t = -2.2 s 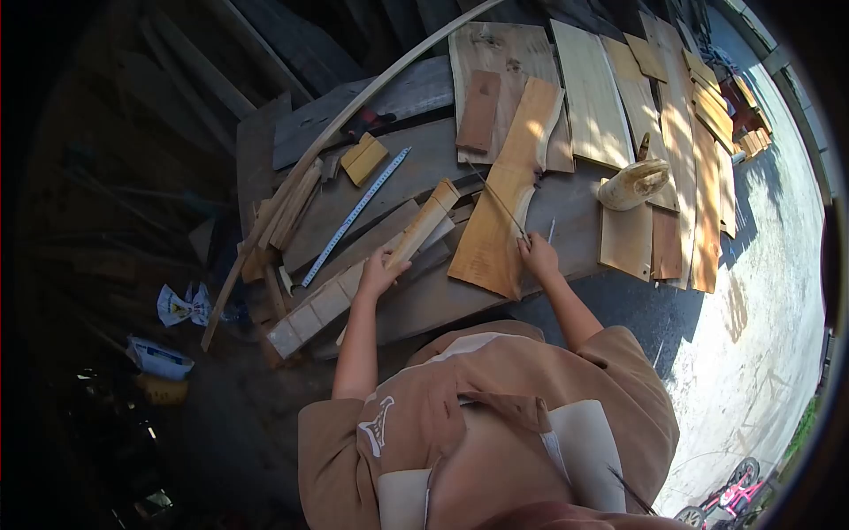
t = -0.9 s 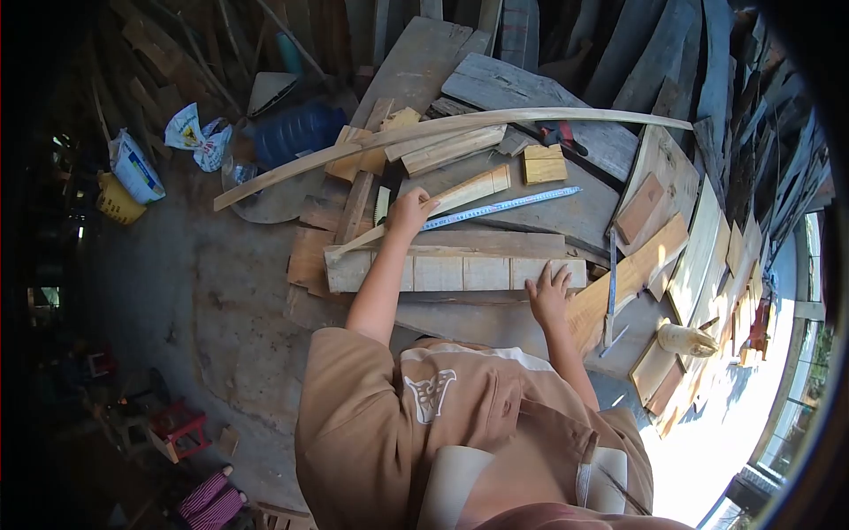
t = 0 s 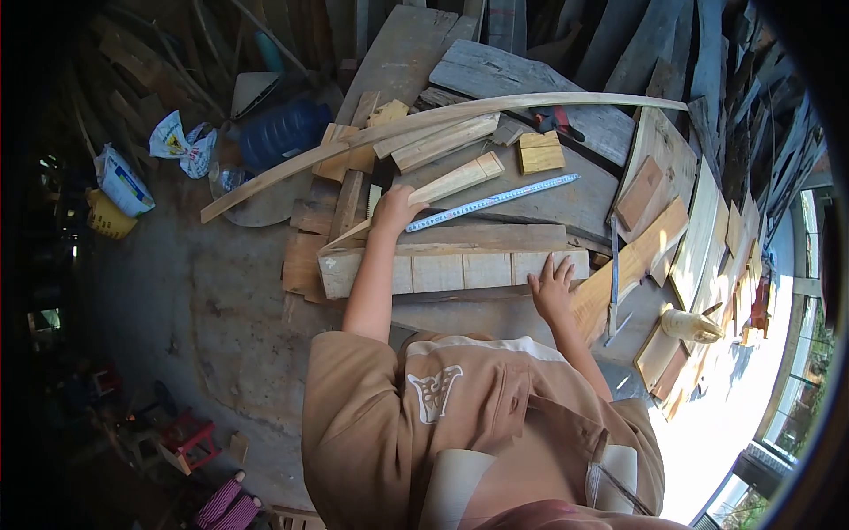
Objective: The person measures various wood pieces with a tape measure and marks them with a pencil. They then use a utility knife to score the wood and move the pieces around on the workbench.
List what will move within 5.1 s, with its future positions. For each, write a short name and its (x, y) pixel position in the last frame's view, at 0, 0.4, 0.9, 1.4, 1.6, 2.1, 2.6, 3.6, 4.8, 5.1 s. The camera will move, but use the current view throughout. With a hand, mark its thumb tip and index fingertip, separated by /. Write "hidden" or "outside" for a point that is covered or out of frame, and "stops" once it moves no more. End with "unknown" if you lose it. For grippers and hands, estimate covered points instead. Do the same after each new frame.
tapered pale wood strip: (424, 196) (400, 200) (394, 211) (406, 206) (428, 203) (456, 196) (449, 194) stops
tape measure strip: (494, 200) (494, 200) (492, 198) (527, 235) (531, 261) (510, 272) (516, 280) (534, 274) (504, 276) (511, 275)
left hand: (427, 206)/(413, 197) (397, 214)/(385, 206) (383, 228)/(373, 220) (396, 225)/(384, 214) (425, 221)/(411, 206) (452, 213)/(442, 199) (449, 235)/(442, 213) (488, 287)/(493, 262) (539, 290)/(556, 278) (539, 291)/(555, 278)
right hand: (531, 278)/(554, 257) (513, 222)/(510, 200) (479, 209)/(475, 193) (521, 240)/(510, 228) (529, 270)/(517, 256) (499, 285)/(497, 277) (509, 294)/(512, 278) (603, 266)/(593, 276) (599, 265)/(591, 271) (590, 264)/(583, 269)

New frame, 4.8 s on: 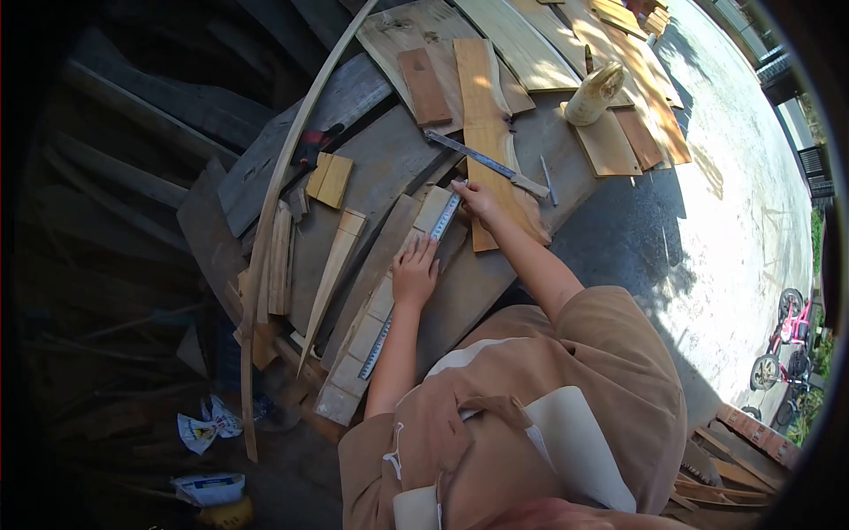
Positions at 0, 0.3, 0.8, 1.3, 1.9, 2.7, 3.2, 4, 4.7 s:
tape measure strip: (411, 281) (414, 272) (412, 271) (404, 269) (396, 270) (397, 294) (333, 404) (320, 313) (362, 332)
reddish-brown short board: (424, 86) (424, 86) (424, 86) (421, 80) (433, 102) (430, 163) (387, 251) (389, 273) (395, 289)
left hand: (436, 262)/(433, 239) (438, 262)/(433, 240) (435, 260)/(432, 241) (429, 269)/(429, 254) (404, 274)/(405, 258) (410, 311)/(394, 314) (352, 402)/(349, 396) (354, 327)/(333, 333) (377, 352)/(350, 355)
right hand: (454, 180)/(457, 190) (448, 188)/(452, 196) (474, 146)/(483, 148) (414, 125)/(433, 94) (475, 118)/(460, 106) (497, 180)/(462, 168) (447, 224)/(417, 228) (431, 243)/(416, 229) (425, 246)/(402, 226)

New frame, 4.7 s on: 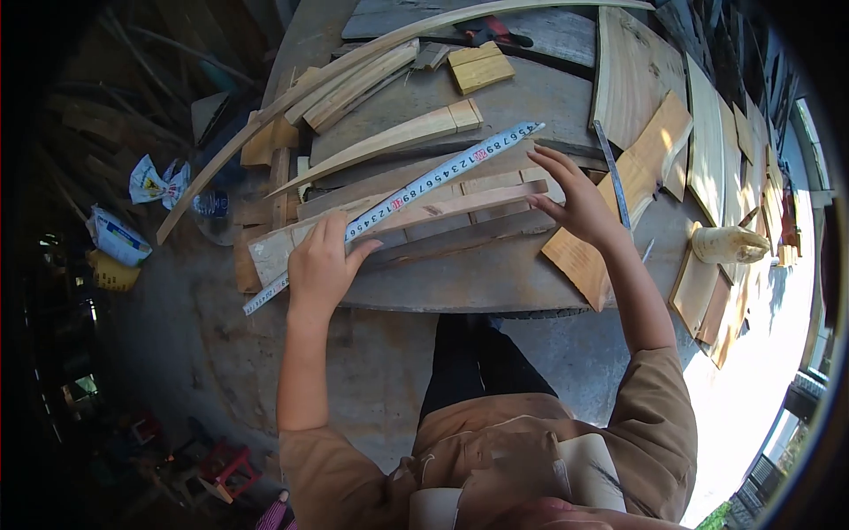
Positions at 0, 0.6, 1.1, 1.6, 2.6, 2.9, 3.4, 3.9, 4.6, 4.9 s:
tape measure strip: (385, 209) (448, 209) (463, 204) (467, 206) (463, 208) (463, 209) (460, 210) (428, 225) (410, 225) (411, 224)
reddish-brown short board: (451, 207) (506, 196) (510, 188) (507, 189) (501, 187) (501, 186) (489, 190) (433, 212) (413, 215) (412, 214)
left hand: (377, 245)/(347, 219) (427, 239)/(403, 201) (434, 220)/(431, 198) (442, 225)/(440, 194) (439, 224)/(439, 195) (438, 224)/(437, 195) (410, 217)/(386, 182) (340, 270)/(342, 279) (322, 238)/(338, 238) (326, 236)/(339, 234)
right hand: (532, 196)/(532, 156) (576, 168)/(563, 177) (563, 173)/(555, 185) (558, 171)/(555, 184) (551, 175)/(546, 175) (551, 175)/(545, 171) (550, 176)/(544, 170) (551, 178)/(548, 164) stops

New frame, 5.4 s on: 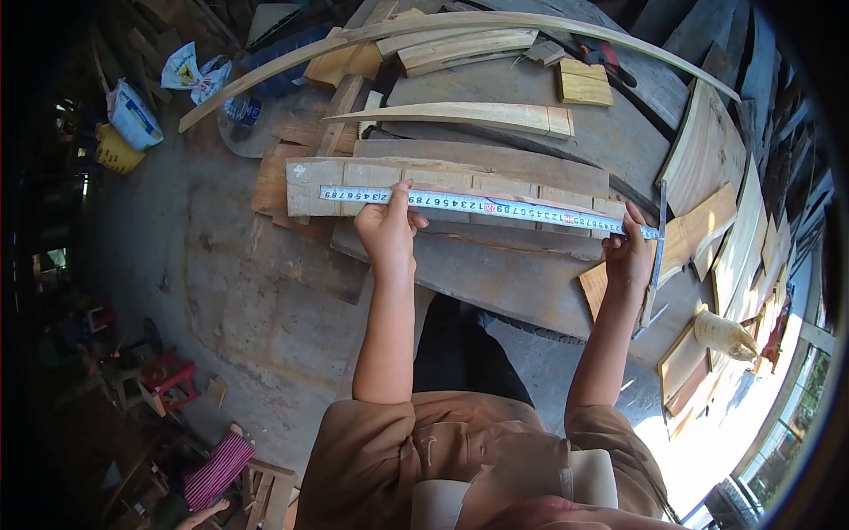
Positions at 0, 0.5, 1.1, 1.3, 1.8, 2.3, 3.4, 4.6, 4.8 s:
tape measure strip: (488, 207) (490, 207) (490, 208) (490, 208) (490, 208) (509, 216) (513, 190) (522, 207) (515, 202)
reddish-brown short board: (511, 200) (510, 201) (509, 200) (509, 199) (509, 198) (506, 203) (495, 200) (499, 215) (501, 215)
left hand: (403, 183)/(413, 187) (401, 185)/(411, 185) (402, 187)/(410, 188) (403, 187)/(411, 188) (402, 186)/(411, 186) (390, 200)/(399, 179) (423, 200)/(416, 206) (445, 227)/(428, 182) (439, 225)/(424, 192)
right hand: (627, 218)/(625, 203) (627, 218)/(625, 204) (626, 219)/(625, 204) (627, 218)/(626, 204) (627, 218)/(624, 203) (639, 229)/(631, 218) (645, 241)/(640, 234) (643, 233)/(634, 227) (640, 231)/(631, 227)

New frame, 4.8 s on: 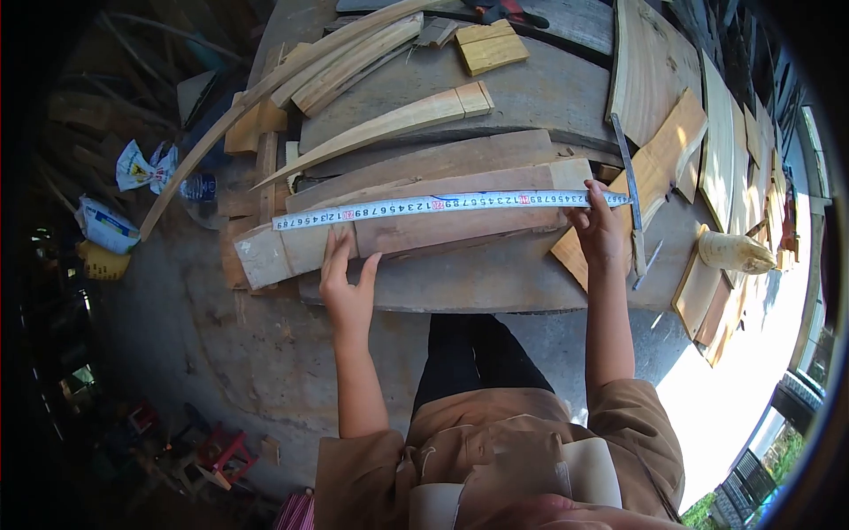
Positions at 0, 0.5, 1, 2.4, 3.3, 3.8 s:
tape measure strip: (448, 203) (449, 222) (474, 218) (483, 218) stops
left hand: (376, 257)/(350, 232) (418, 253)/(398, 222) (429, 240)/(422, 221) (426, 238)/(419, 219) stops
right hand: (594, 186)/(585, 183) (567, 183)/(565, 200) (570, 189)/(566, 204) (563, 190)/(557, 201) (564, 190)/(554, 197) (565, 190)/(561, 206)

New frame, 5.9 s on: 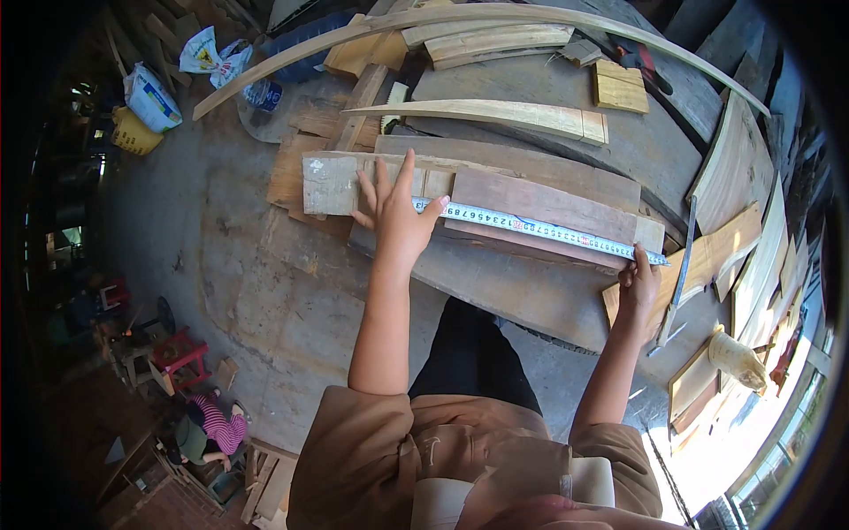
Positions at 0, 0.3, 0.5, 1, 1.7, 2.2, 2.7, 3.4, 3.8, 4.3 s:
tape measure strip: (517, 224) (518, 223) (517, 224) (518, 223) (519, 220) (536, 225) (623, 207) (719, 260) (655, 235) (628, 231)
right hand: (640, 243)/(637, 253) (640, 244)/(636, 250) (639, 244)/(636, 251) (639, 244)/(637, 252) (638, 244)/(637, 249) (656, 255)/(647, 255) (691, 298)/(684, 294) (768, 329)/(758, 314) (696, 331)/(687, 320) (650, 331)/(638, 329)

